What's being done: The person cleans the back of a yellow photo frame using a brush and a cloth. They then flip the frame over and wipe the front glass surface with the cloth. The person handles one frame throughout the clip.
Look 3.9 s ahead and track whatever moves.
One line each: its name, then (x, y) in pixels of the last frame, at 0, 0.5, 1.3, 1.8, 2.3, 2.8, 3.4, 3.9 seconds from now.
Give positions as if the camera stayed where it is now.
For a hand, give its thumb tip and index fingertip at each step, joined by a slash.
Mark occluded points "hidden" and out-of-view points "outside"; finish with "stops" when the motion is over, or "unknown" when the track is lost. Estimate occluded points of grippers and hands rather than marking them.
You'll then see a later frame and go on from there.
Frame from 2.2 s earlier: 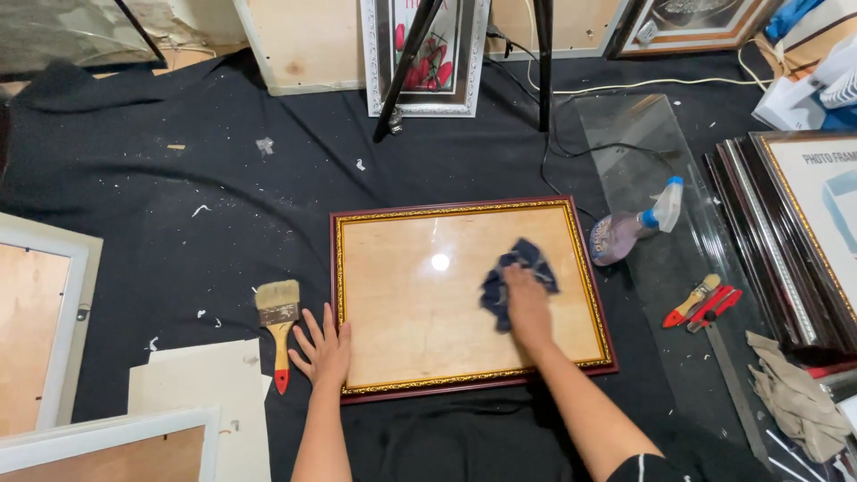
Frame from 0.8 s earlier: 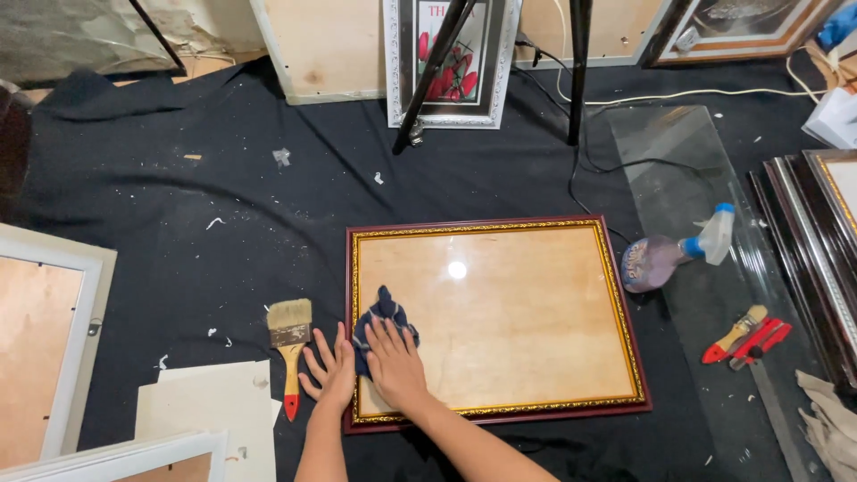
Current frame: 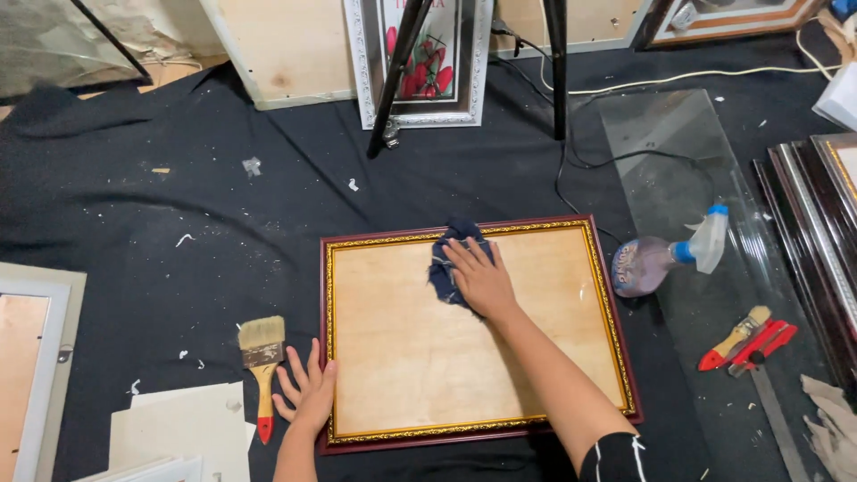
dark blue cloth: (459, 264) (561, 254) (578, 378) (392, 391) (372, 410) (348, 401) (355, 356) (348, 265)
right hand: (452, 269)/(444, 246) (555, 249)/(571, 227) (563, 394)/(579, 374) (375, 434)/(379, 395) (376, 442)/(364, 421) (348, 426)/(337, 393) (341, 399)/(335, 365) (342, 272)/(337, 243)

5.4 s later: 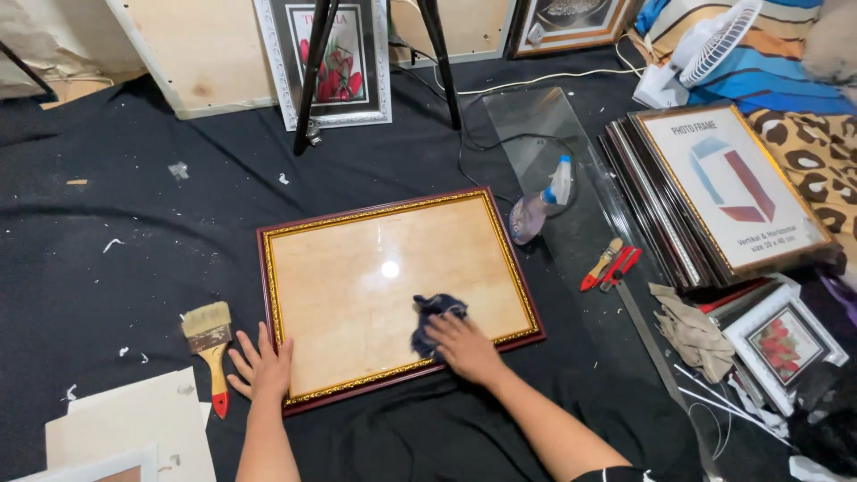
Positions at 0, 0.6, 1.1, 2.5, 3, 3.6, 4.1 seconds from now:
dark blue cloth: (437, 324) (414, 336) (330, 368) (477, 214) (488, 325) (222, 353) (219, 397)
left hand: (288, 337)/(261, 325) (438, 349)/(425, 321) (354, 358)/(320, 364) (506, 226)/(495, 209) (501, 353)/(508, 333) (228, 366)/(227, 345) (280, 365)/(252, 359)
right hand: (436, 348)/(425, 327) (455, 338)/(435, 323) (513, 297)/(524, 281) (512, 309)/(527, 288) (544, 300)/(541, 289) (543, 309)/(543, 299) (526, 307)/(533, 294)

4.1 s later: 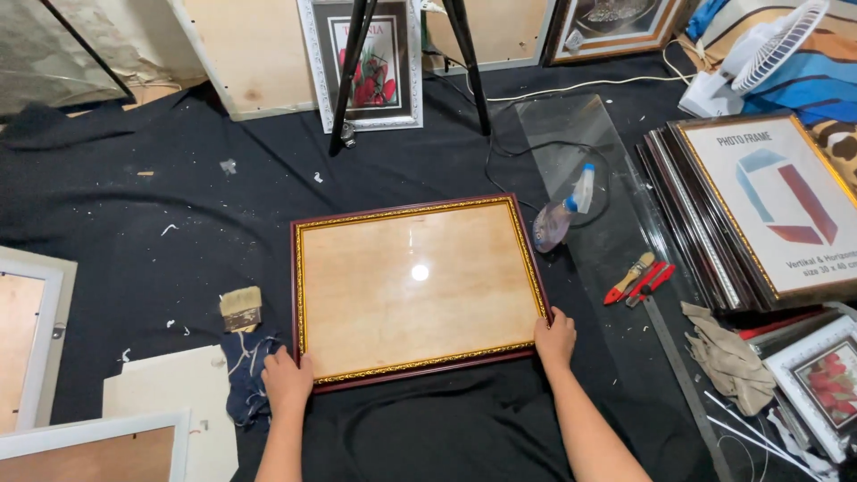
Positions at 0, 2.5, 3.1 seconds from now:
maroon and gold photo frame: (419, 289) (425, 212) (698, 176)
left hand: (304, 353)/(280, 345) (368, 290)/(356, 282) (525, 290)/(520, 273)
right hand: (545, 318)/(555, 306) (606, 376)/(573, 346) (746, 385)/(726, 350)

